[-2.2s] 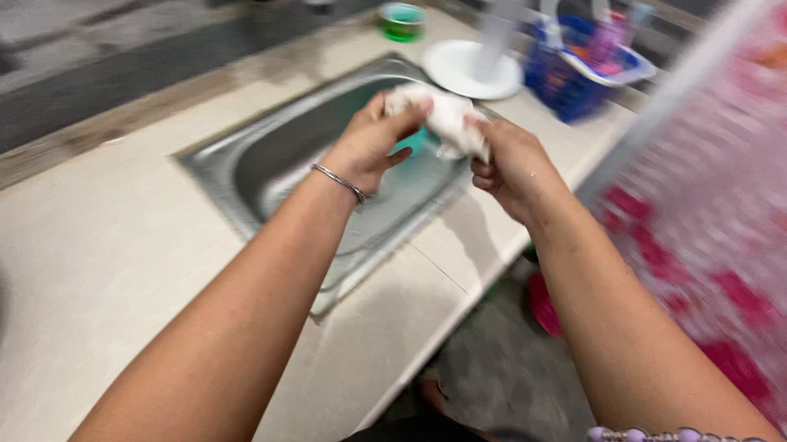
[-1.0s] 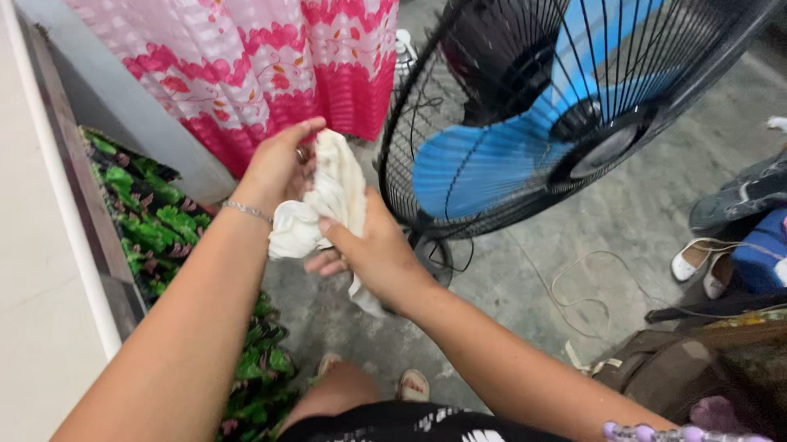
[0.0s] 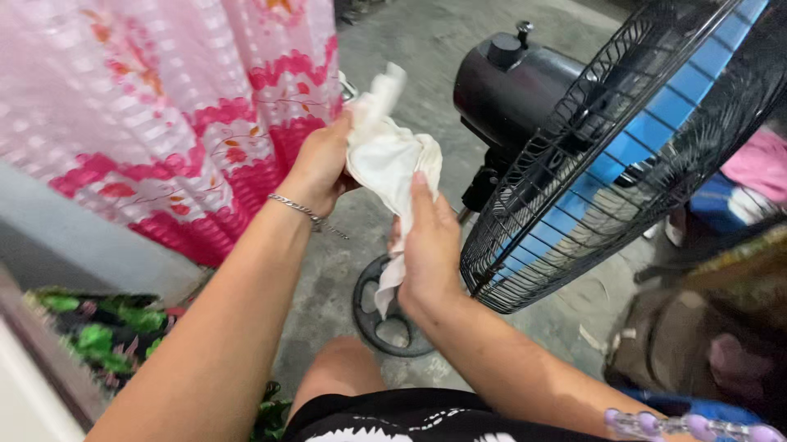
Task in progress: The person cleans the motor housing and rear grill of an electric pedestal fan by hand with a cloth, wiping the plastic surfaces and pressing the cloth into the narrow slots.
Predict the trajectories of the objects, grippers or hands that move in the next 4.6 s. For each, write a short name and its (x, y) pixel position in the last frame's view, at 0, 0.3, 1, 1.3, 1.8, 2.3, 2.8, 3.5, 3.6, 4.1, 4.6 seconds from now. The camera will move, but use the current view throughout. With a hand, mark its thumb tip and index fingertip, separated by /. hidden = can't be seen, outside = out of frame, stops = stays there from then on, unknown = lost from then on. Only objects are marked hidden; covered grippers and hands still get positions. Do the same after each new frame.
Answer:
white cloth: (391, 162) (409, 206) (457, 263) (432, 266) (424, 288) (443, 271) (442, 259) (435, 277) (440, 279) (506, 259) (521, 263)
black pedestal fan with blue blades: (516, 96) (516, 96) (516, 96) (486, 112) (494, 117) (529, 128) (547, 173) (560, 134) (560, 140) (616, 184) (632, 250)
left hand: (349, 110)/(376, 129) (406, 157)/(413, 171) (447, 183)/(468, 167) (471, 201)/(499, 186) (475, 219)/(515, 205) (524, 225)/(560, 223) (541, 243)/(571, 262) (557, 217)/(598, 233) (556, 219)/(597, 236) (565, 242)/(620, 283) (546, 287)/(596, 318)
right hand: (420, 182)/(404, 197) (400, 233)/(387, 225) (467, 256)/(462, 245) (473, 261)/(454, 249) (448, 298)/(447, 281) (458, 276)/(464, 272) (450, 265)/(462, 271) (442, 281)/(455, 286) (445, 283)/(461, 290) (506, 260)/(511, 261) (516, 258)/(513, 268)

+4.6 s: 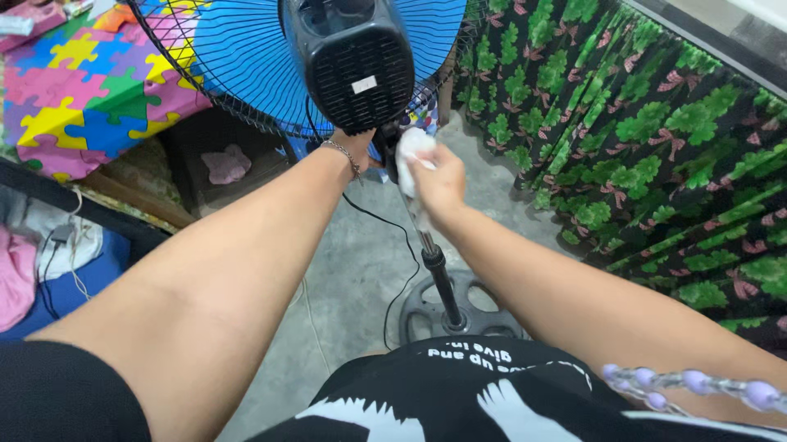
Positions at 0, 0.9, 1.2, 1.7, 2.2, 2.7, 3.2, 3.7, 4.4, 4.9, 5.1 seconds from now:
white cloth: (412, 157) (404, 168) (404, 167) (415, 155) (408, 180) (400, 165) (412, 152) (406, 141) (409, 191) (395, 181) (408, 208)
black pedestal fan with blue blades: (354, 64) (363, 52) (367, 47) (369, 55) (394, 41) (384, 40) (376, 50) (377, 56) (346, 73) (301, 82) (290, 86)
left hand: (379, 170)/(382, 113) (399, 152)/(390, 110) (403, 109)/(382, 94) (409, 115)/(406, 112) (419, 107)/(362, 86) (418, 105)/(380, 81) (411, 109)/(350, 101) (410, 106)/(359, 96) (393, 123)/(388, 119) (377, 130)/(377, 125) (371, 131)/(371, 127)
right hand: (412, 164)/(420, 162) (405, 169)/(406, 169) (410, 167)/(407, 165) (411, 172)/(411, 157) (419, 164)/(417, 154) (408, 147)/(405, 140) (416, 140)/(415, 139) (411, 138)/(413, 140) (408, 173)/(401, 172) (399, 180)/(392, 172) (409, 188)/(404, 193)

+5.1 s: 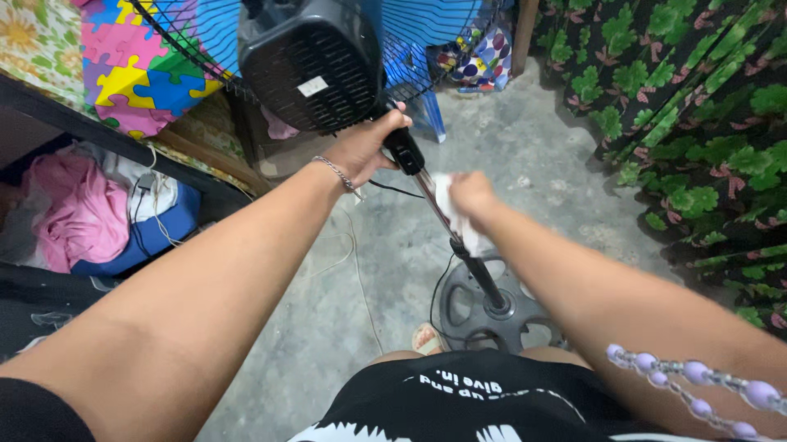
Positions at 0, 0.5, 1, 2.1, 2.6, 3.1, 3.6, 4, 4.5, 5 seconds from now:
white cloth: (449, 200) (417, 130) (412, 110) (436, 216) (450, 221) (469, 265) (444, 201) (491, 205) (456, 140) (483, 153)
black pedestal fan with blue blades: (314, 68) (327, 67) (334, 64) (320, 65) (322, 67) (316, 67) (318, 56) (323, 36) (389, 38) (413, 23)
left hand: (405, 119)/(406, 113) (403, 124)/(410, 120) (399, 136)/(406, 118) (394, 134)/(399, 115) (398, 141)/(399, 117) (393, 135)/(399, 116) (393, 137)/(393, 117) (401, 125)/(399, 107) (427, 130)/(404, 103) (446, 130)/(437, 101)
right hand: (451, 178)/(446, 183) (418, 116)/(412, 105) (408, 104)/(405, 99) (437, 184)/(436, 181) (445, 196)/(441, 192) (463, 248)/(462, 246) (443, 223)/(449, 198) (501, 199)/(492, 182) (427, 163)/(428, 123) (464, 166)/(487, 139)

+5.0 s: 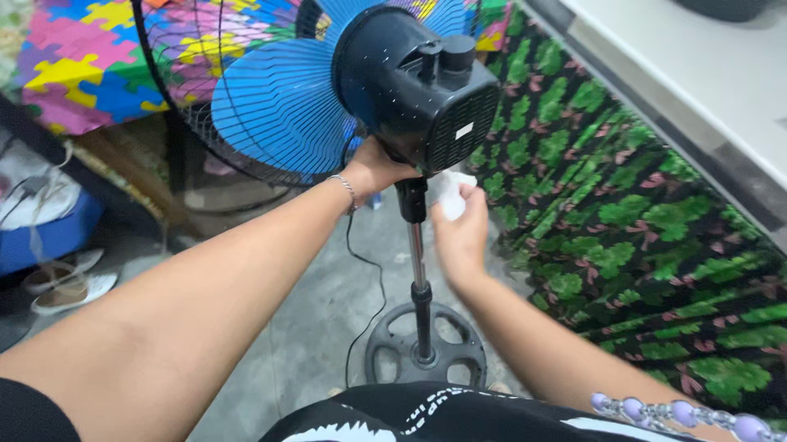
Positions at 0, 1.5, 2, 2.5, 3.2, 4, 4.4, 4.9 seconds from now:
white cloth: (450, 194) (449, 232) (560, 137) (543, 133) (568, 177) (573, 175) (543, 186) (531, 196)
black pedestal fan with blue blades: (416, 92) (439, 94) (452, 119) (421, 139) (452, 132) (443, 152) (439, 154) (441, 147)
left hand: (421, 174)/(415, 152) (431, 154)/(430, 140) (433, 176)/(427, 163) (420, 184)/(431, 178) (353, 208)/(341, 224) (455, 123)/(497, 113) (460, 119)/(500, 115) (468, 123)/(505, 108)
right hand: (436, 201)/(454, 185) (433, 253)/(440, 235) (573, 108)/(585, 88) (528, 122)/(509, 81) (584, 140)/(557, 150) (535, 157)/(560, 156) (523, 159)/(551, 151) (508, 155)/(569, 124)

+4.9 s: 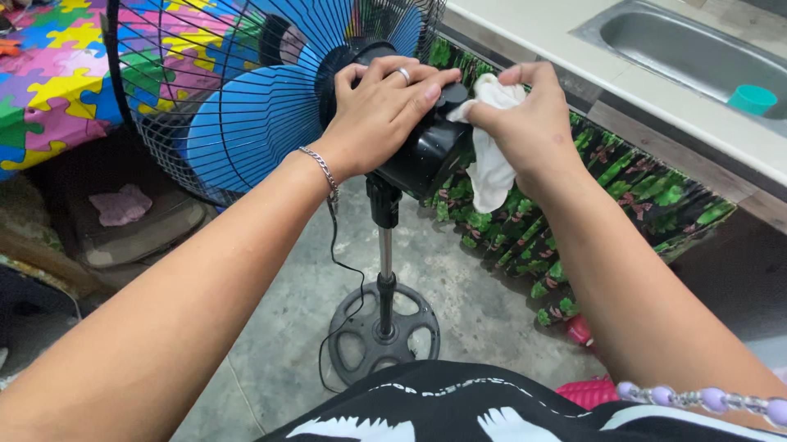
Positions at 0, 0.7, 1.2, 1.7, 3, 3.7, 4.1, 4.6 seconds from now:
white cloth: (491, 141) (486, 139) (510, 198) (476, 183) (497, 121) (500, 89) (498, 83) (484, 51)
black pedestal fan with blue blades: (406, 123) (406, 126) (410, 117) (407, 115) (402, 114) (407, 108) (409, 107) (395, 103)
left hand: (433, 95)/(453, 77) (446, 118)/(452, 66) (453, 147)/(402, 71) (389, 108)/(410, 144) (407, 198)/(370, 161) (408, 193)/(374, 160) (415, 197)/(369, 162) (419, 202)/(371, 171)
right hand: (466, 114)/(502, 78) (482, 107)/(486, 100) (516, 163)/(519, 131) (434, 202)/(476, 124) (431, 192)/(471, 106) (453, 171)/(479, 86) (462, 163)/(480, 80) (456, 155)/(464, 53)

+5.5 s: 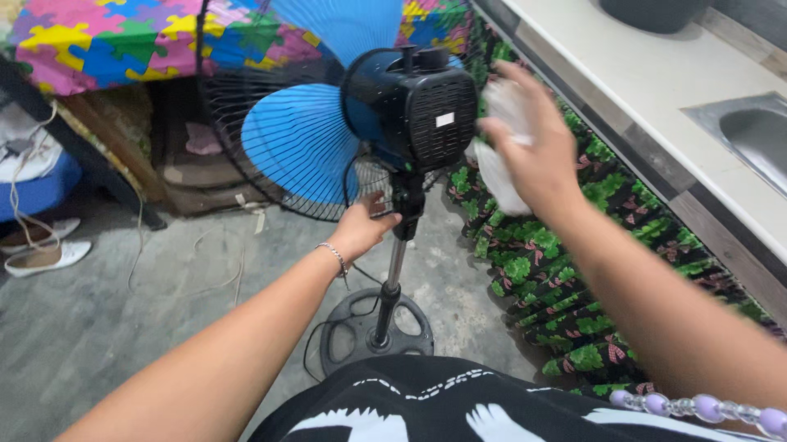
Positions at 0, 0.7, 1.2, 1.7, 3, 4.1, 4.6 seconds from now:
white cloth: (504, 138) (378, 238) (386, 205) (372, 198) (381, 184) (407, 194) (362, 170)
black pedestal fan with blue blades: (408, 110) (407, 92) (407, 92) (409, 97) (410, 99) (409, 98) (408, 104)
left hand: (399, 218)/(382, 194) (375, 178)/(378, 187) (379, 163)/(381, 167) (365, 158)/(364, 162) (372, 155)/(378, 152) (381, 149)/(385, 149) (352, 147)/(347, 147)
right hand: (485, 133)/(513, 68) (390, 205)/(395, 193) (422, 174)/(449, 159) (410, 163)/(424, 164) (409, 167)/(425, 163) stops

